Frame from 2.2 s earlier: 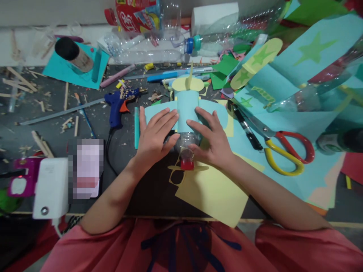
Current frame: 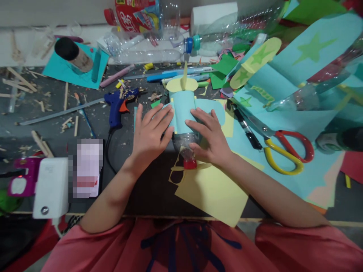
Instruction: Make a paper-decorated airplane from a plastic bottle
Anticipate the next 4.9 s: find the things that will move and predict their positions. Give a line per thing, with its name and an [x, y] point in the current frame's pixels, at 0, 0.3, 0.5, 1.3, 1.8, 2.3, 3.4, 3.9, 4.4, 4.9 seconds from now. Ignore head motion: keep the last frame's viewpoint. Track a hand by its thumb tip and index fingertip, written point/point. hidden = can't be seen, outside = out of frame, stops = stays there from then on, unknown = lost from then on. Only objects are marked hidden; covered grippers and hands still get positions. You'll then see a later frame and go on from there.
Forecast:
left hand: [172, 128]/[178, 113] [170, 133]/[178, 126] [171, 132]/[178, 126] [174, 133]/[179, 126] [166, 126]/[173, 127] [168, 110]/[168, 110] [169, 110]/[167, 111] [171, 109]/[166, 111] [173, 107]/[164, 109] [174, 115]/[169, 116]
right hand: [188, 145]/[182, 125] [188, 144]/[181, 124] [188, 143]/[180, 124] [188, 144]/[181, 123] [188, 144]/[180, 123] [187, 144]/[179, 124] [185, 142]/[176, 124] [185, 143]/[178, 125] [188, 145]/[180, 124] [194, 104]/[199, 106]

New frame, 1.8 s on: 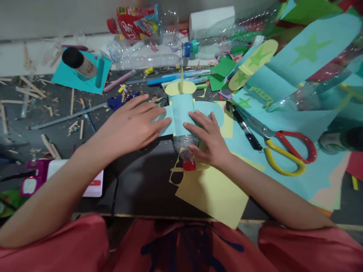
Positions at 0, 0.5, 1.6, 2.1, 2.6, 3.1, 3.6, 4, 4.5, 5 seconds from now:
plastic bottle airplane with blue paper wings: [183, 119] [182, 118] [181, 119] [181, 120] [184, 120] [183, 120] [184, 120] [186, 120] [188, 117] [193, 90]
left hand: [165, 128]/[172, 129] [166, 113]/[167, 113] [169, 112]/[166, 114] [170, 112]/[165, 114] [172, 110]/[163, 112] [173, 118]/[168, 118] [175, 119]/[169, 119] [177, 117]/[171, 118] unknown
right hand: [187, 146]/[179, 125] [186, 145]/[178, 126] [184, 144]/[176, 127] [184, 144]/[177, 127] [187, 147]/[179, 126] [192, 106]/[198, 108] [190, 117]/[195, 117] [191, 116]/[197, 117] [197, 109]/[199, 103] [202, 86]/[209, 82]

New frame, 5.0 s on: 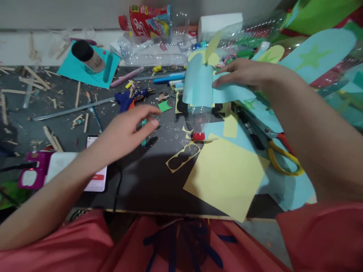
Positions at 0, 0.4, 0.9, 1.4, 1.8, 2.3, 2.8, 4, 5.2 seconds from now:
plastic bottle airplane with blue paper wings: [200, 89] [209, 91] [204, 88] [208, 99] [204, 100] [196, 93] [201, 104] [202, 101] [202, 101]
small yellow paper strip: [230, 125] hidden hidden hidden hidden [236, 128] [205, 126] [189, 135] [192, 140]
yellow paper offcut with cut-out holes: [183, 157] [208, 163] hidden hidden hidden hidden hidden hidden hidden
left hand: [157, 121]/[160, 115] [183, 156]/[191, 142] [195, 144]/[201, 133] [172, 130]/[177, 129] [175, 131]/[180, 129] [169, 125]/[173, 127] [166, 123]/[169, 118] [182, 140]/[180, 131] [187, 141]/[186, 138]
right hand: [209, 85]/[215, 83] [194, 118]/[189, 95] [186, 94]/[182, 75] [221, 140]/[215, 134] [240, 124]/[234, 114] [245, 125]/[239, 123] [215, 127]/[215, 115] [193, 146]/[192, 123] [196, 143]/[197, 135]

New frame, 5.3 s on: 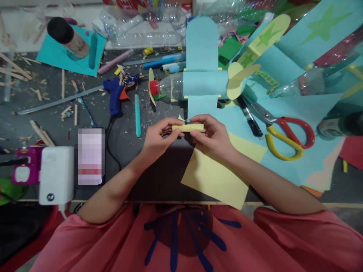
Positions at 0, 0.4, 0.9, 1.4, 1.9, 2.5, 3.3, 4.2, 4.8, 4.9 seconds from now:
small yellow paper strip: [188, 128] [189, 130] [189, 131] [190, 135] [190, 135] [186, 129] [186, 125] [184, 135] stops
left hand: [183, 130]/[182, 127] [183, 131]/[183, 129] [184, 131]/[183, 128] [185, 135]/[186, 134] [186, 135]/[186, 134] [182, 130]/[177, 119] [177, 127]/[171, 120] [189, 140]/[188, 125] [190, 138]/[191, 124] [187, 137]/[189, 123]
right hand: [189, 132]/[189, 124] [188, 131]/[190, 133] [188, 130]/[191, 135] [184, 138]/[190, 141] [183, 139]/[189, 142] [188, 133]/[198, 136] [197, 127]/[201, 132] [188, 142]/[193, 142] [187, 139]/[189, 143] [190, 137]/[190, 141]

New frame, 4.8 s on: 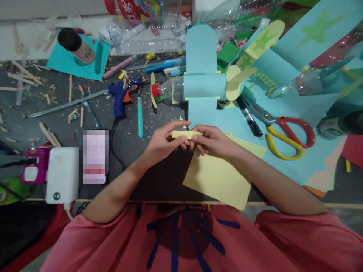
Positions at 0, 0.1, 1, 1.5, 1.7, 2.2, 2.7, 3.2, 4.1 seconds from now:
small yellow paper strip: [186, 134] [185, 134] [192, 132] [190, 134] [190, 134] [189, 133] [190, 131] [184, 123] [181, 129]
left hand: [190, 138]/[191, 125] [188, 137]/[189, 123] [180, 132]/[191, 131] [185, 139]/[186, 142] [181, 135]/[179, 140] [184, 135]/[189, 132] [181, 132]/[189, 127] [174, 127]/[181, 125] [179, 131]/[184, 125]
right hand: [188, 139]/[190, 143] [190, 137]/[191, 141] [195, 133]/[190, 129] [195, 132]/[202, 133] [195, 131]/[200, 132] [196, 129]/[198, 123] [206, 123]/[206, 116] [279, 142]/[280, 122] unknown

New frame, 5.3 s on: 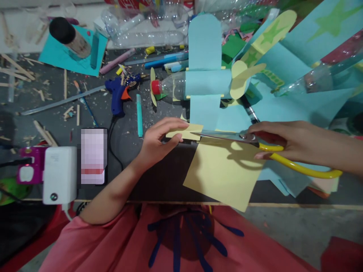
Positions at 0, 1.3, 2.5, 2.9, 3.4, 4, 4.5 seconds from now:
scissors with red and yellow handles: [255, 141] hidden [244, 143] [243, 142] [240, 143] [237, 142] [235, 142]
left hand: [184, 136]/[190, 129] [186, 140]/[191, 130] [189, 141]/[193, 131] [188, 142]/[193, 130] [190, 142]/[193, 131] [186, 138]/[193, 130] [187, 139]/[194, 132]

